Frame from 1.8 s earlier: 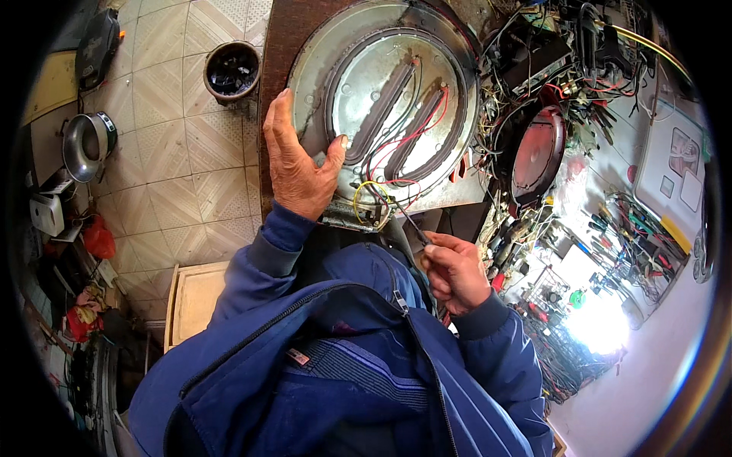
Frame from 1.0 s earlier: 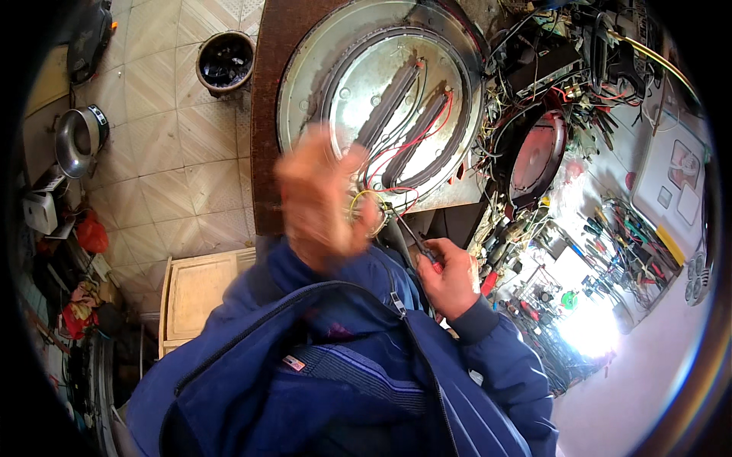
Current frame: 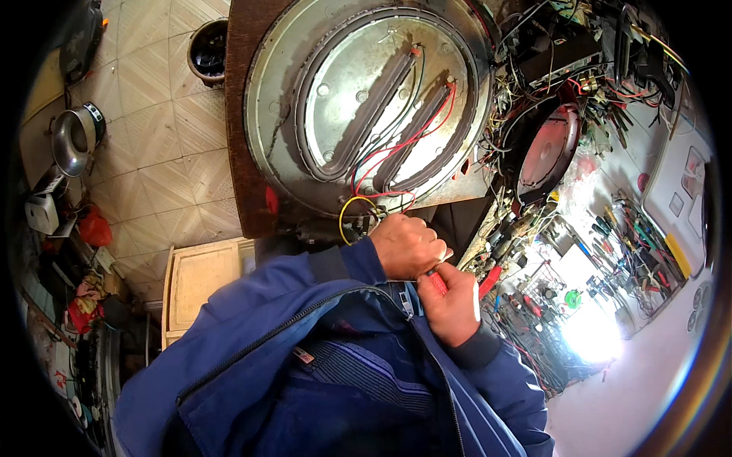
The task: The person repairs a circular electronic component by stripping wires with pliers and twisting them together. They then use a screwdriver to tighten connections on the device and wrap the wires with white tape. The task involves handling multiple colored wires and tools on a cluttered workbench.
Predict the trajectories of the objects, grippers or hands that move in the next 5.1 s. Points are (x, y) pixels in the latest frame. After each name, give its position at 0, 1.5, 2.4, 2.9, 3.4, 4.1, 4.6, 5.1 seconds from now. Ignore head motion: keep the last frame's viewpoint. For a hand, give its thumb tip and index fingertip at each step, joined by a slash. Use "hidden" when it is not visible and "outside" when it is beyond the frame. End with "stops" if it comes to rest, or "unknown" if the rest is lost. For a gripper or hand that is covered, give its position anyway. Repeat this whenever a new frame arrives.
red-handled screwdriver: (435, 279) (434, 270) (436, 263) (442, 261) (439, 264) stops
left hand: (438, 257)/(426, 254) (445, 247)/(428, 249) (435, 252)/(428, 249) (429, 260)/(434, 245) (430, 255)/(435, 235) (426, 258)/(435, 234) (425, 265)/(433, 238) (422, 264)/(432, 239)
right hand: (420, 279)/(420, 274) (436, 281)/(445, 279) (437, 273)/(446, 264) (435, 268)/(444, 281) (434, 269)/(445, 274) (441, 273)/(448, 270) (448, 278)/(451, 274) (432, 277)/(442, 277)

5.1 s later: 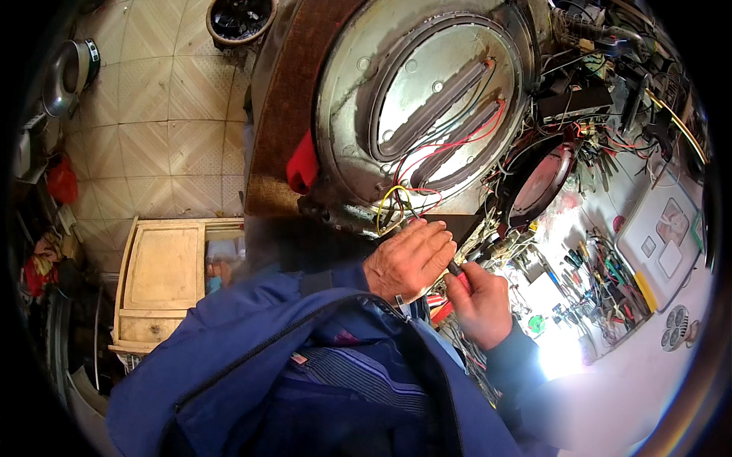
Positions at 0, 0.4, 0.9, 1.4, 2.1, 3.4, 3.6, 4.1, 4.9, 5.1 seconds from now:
red-handled screwdriver: (453, 268) (452, 266) (448, 258) (445, 257) (443, 255) (443, 252) (440, 245) (447, 253) (438, 250) (452, 253)
left hand: (437, 266)/(452, 242) (434, 262)/(451, 237) (431, 258)/(446, 237) (426, 255)/(446, 234) (425, 252)/(443, 231) (367, 238)/(377, 227) (366, 236)/(376, 226) (367, 233)/(378, 226) (364, 228)/(374, 222) (370, 235)/(381, 220)
right hand: (447, 280)/(454, 281) (445, 277)/(454, 268) (461, 279)/(467, 261) (454, 276)/(461, 272) (450, 277)/(459, 265) (452, 275)/(456, 259) (460, 275)/(463, 250) (451, 273)/(457, 256) (450, 277)/(454, 258) (448, 261)/(471, 249)

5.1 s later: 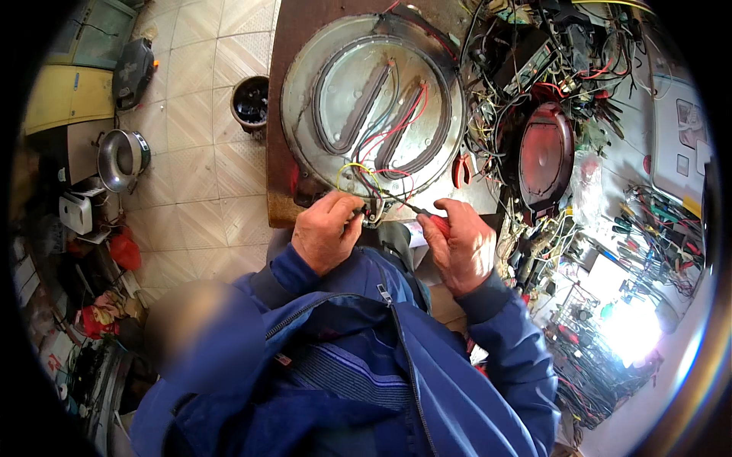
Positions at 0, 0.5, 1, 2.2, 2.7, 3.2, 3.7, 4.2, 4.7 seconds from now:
yellow wire loop: (353, 165) (354, 168) (352, 170) (343, 174) (356, 169) (337, 173) (337, 172) (340, 172) (360, 167)
left hand: (358, 222)/(359, 204) (398, 222)/(405, 207) (400, 229)/(397, 208) (400, 235)/(397, 207) (385, 236)/(391, 194) (393, 227)/(383, 199) (389, 229)/(378, 201) (391, 236)/(388, 228) (379, 230)/(374, 224)
right hand: (421, 222)/(440, 205) (419, 228)/(424, 228) (405, 262)/(413, 252) (388, 276)/(416, 261) (379, 289)/(406, 258) (382, 282)/(407, 257) (385, 287)/(409, 259) (419, 243)/(439, 239) (433, 228)/(436, 237)

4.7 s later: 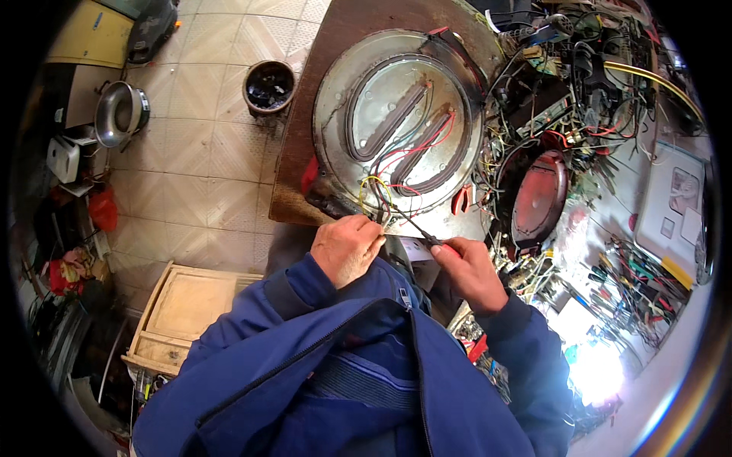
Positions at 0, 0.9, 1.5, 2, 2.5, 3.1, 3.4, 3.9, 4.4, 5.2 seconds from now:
right hand: (437, 250)/(436, 258) (437, 248)/(434, 261) (438, 245)/(429, 255) (437, 265)/(439, 239) (438, 268)/(438, 249) (435, 260)/(439, 255) (430, 256)/(435, 235) (434, 269)/(440, 256) (431, 254)/(431, 260) (429, 257)/(440, 249)

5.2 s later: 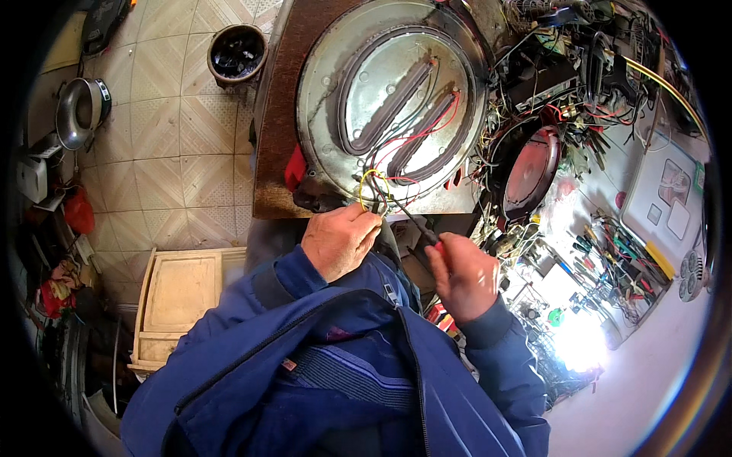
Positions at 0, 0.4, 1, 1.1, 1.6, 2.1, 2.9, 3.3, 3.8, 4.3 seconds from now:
red-handled screwdriver: (430, 236) (427, 232) (418, 237) (417, 247) (433, 243) (425, 257) (431, 246) (439, 238) (438, 271) (434, 263)
yellow wire loop: (371, 170) (366, 163) (358, 160) (359, 169) (368, 184) (367, 178) (360, 169) (368, 176) (376, 192) (380, 183)
left hand: (375, 232)/(376, 223) (374, 221)/(376, 214) (372, 220)/(369, 219) (372, 224)/(368, 225) (366, 201)/(362, 193) (362, 196)/(360, 194) (386, 183)/(390, 172) (388, 195)/(388, 182) (401, 205)/(403, 185) (406, 196)/(404, 180)
right hand: (431, 253)/(442, 243) (426, 247)/(439, 237) (493, 273)/(457, 252) (499, 270)/(465, 249) (469, 266)/(448, 243) (450, 278)/(451, 255) (473, 265)/(454, 244) (493, 256)/(470, 234) (472, 295)/(451, 268) (475, 288)/(453, 261)

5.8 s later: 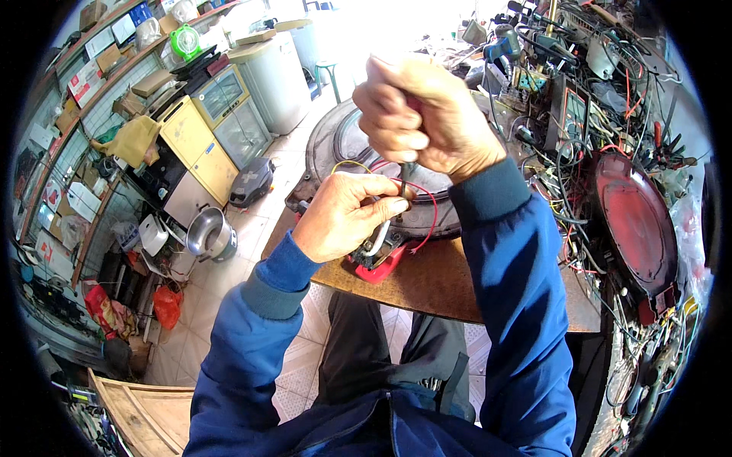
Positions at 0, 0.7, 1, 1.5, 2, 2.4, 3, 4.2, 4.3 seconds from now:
red-handled screwdriver: (407, 168) (400, 167) (407, 153) (408, 159) (407, 152) (410, 163) (409, 165) (400, 172) (413, 173)
left hand: (403, 205)/(408, 198) (402, 202)/(400, 193) (383, 205)/(398, 196) (378, 219)/(392, 208) (384, 217)/(393, 208) (384, 221)/(388, 215) (389, 220)/(389, 210) (380, 224)/(387, 216) (389, 224)/(395, 214)
right hand: (382, 48)/(395, 103) (355, 79)/(395, 98) (369, 116)/(409, 109) (381, 129)/(391, 100) (373, 128)/(390, 94) (387, 142)/(396, 116) (400, 128)/(395, 115) (384, 131)/(377, 123) (397, 134)/(392, 122)

